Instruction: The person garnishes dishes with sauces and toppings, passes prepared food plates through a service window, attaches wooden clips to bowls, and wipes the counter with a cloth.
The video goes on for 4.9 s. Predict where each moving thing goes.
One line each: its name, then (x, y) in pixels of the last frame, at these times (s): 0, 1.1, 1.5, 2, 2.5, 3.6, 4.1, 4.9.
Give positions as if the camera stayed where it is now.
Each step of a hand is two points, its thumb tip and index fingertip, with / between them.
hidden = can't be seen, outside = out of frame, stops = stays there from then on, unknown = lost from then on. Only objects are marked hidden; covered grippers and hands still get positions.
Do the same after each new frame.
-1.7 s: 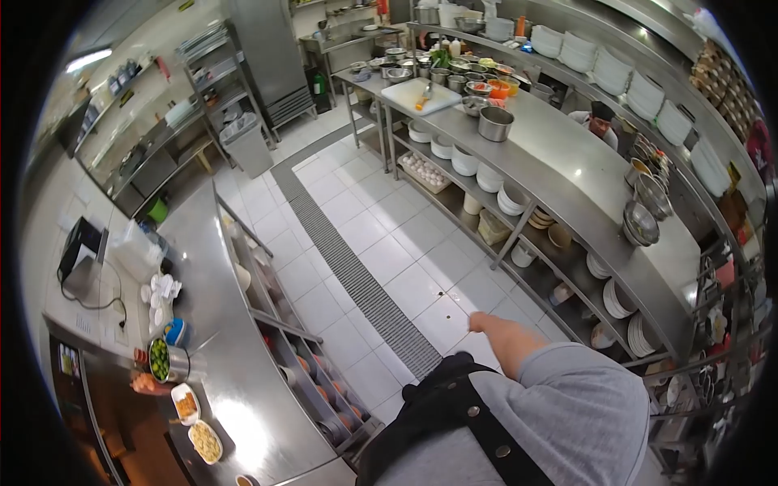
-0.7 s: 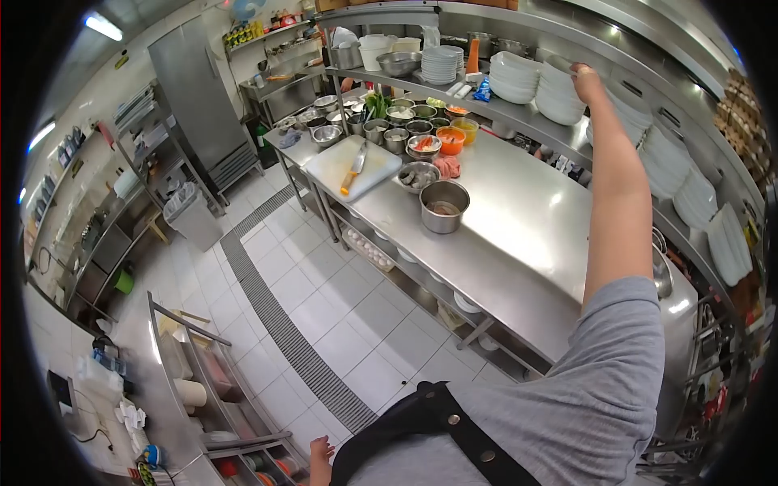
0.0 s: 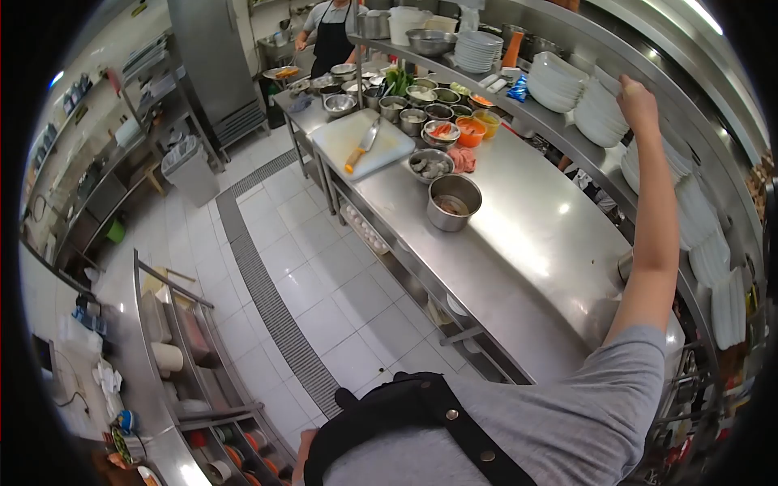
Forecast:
white square plate: (609, 81) (401, 191) stops
left hand: (319, 428)/(318, 429) (353, 479)/(355, 479) (318, 449)/(319, 450) (314, 414)/(314, 417) (243, 358)/(241, 359) (267, 440)/(266, 450) (292, 380)/(291, 378) (292, 437)/(286, 442)
right hand: (624, 94)/(625, 85) (389, 204)/(391, 206) (385, 207)/(380, 189) (372, 259)/(361, 246) (364, 326)/(363, 322) (447, 417)/(450, 418) (400, 428)/(404, 426) (421, 424)/(422, 423)

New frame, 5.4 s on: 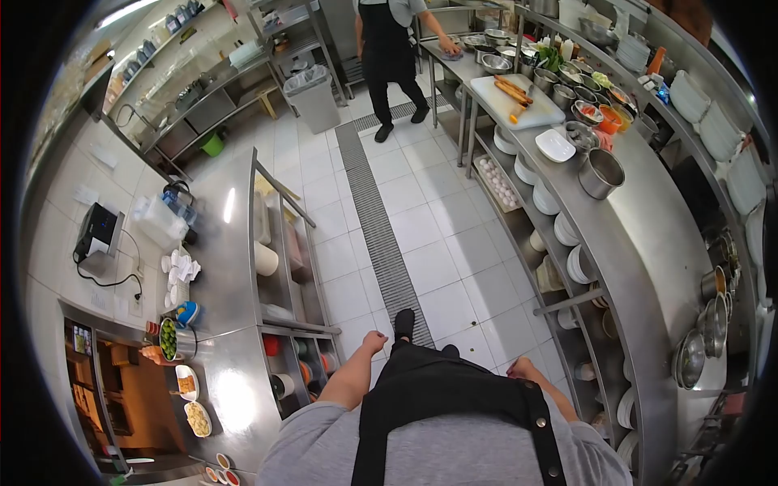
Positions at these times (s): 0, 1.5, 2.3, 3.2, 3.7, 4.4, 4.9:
pale pink wiping cloth: outside outside outside outside (289, 426) outside (270, 480)
left hand: (389, 338)/(385, 340) outside (374, 472)/(373, 472) outside (309, 437)/(299, 430) outside (282, 479)/(279, 474)
right hand: (510, 375)/(510, 374) (424, 412)/(422, 413) (373, 384)/(374, 383) (370, 404)/(378, 400) (452, 416)/(457, 415) (414, 404)/(416, 403) (399, 410)/(402, 407)

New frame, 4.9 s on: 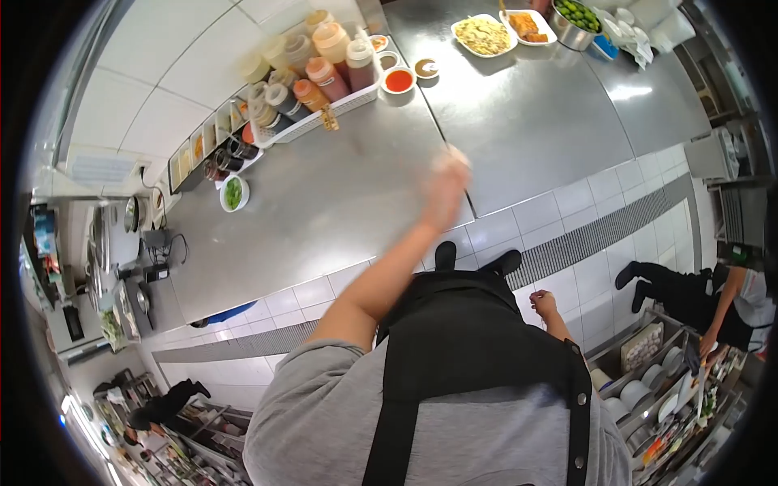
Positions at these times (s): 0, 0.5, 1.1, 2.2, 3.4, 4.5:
pale pink wiping cloth: (452, 163) (358, 181) (290, 172) (393, 168) (374, 176) (374, 176)
left hand: (462, 183)/(466, 176) (361, 188)/(360, 178) (308, 165)/(299, 153) (394, 187)/(408, 172) (190, 229)/(171, 223) (236, 204)/(198, 193)
right hand: (529, 297)/(531, 297) (524, 295)/(525, 296) (526, 289)/(526, 289) (498, 353)/(501, 352) (407, 342)/(412, 342) (381, 350)/(386, 350)

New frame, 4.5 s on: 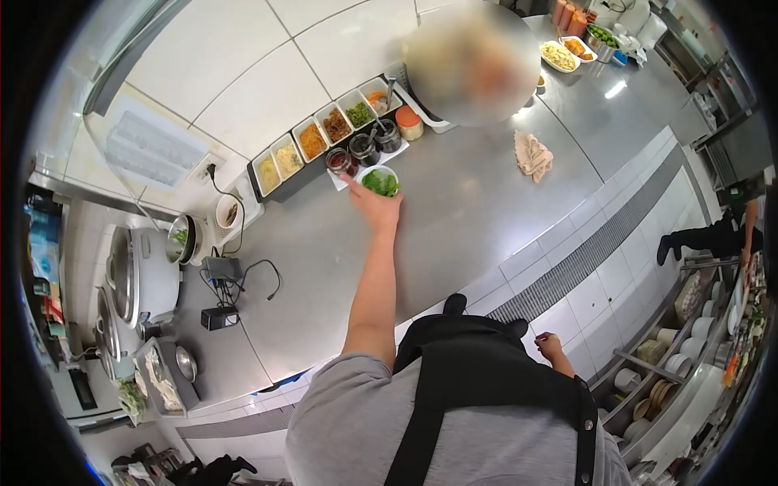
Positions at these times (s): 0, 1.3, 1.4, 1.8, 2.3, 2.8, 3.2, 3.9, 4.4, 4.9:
pale pink wiping cloth: (532, 157) (532, 157) (527, 151) (395, 186) (343, 237) (557, 186) (571, 171) (633, 132) (633, 120) (639, 116)
small white bowl of chopped green herbs: (379, 183) (318, 189) (318, 189) (318, 189) (318, 189) (318, 189) (318, 189) hidden hidden hidden
left hand: (397, 192)/(341, 178) (547, 159)/(537, 135) (541, 159)/(537, 143) (414, 195)/(395, 180) (358, 241)/(350, 226) (570, 193)/(565, 188) (584, 176)/(577, 169) (642, 149)/(635, 123) (643, 139)/(634, 113) (649, 133)/(640, 108)
right hand: (534, 341)/(536, 340) (540, 381)/(540, 382) (546, 381)/(544, 380) (542, 358)/(542, 358) (559, 346)/(561, 345) (558, 399)/(560, 400) (574, 377)/(572, 377) (654, 263)/(652, 265) (627, 316)/(626, 318) (633, 286)/(630, 290)

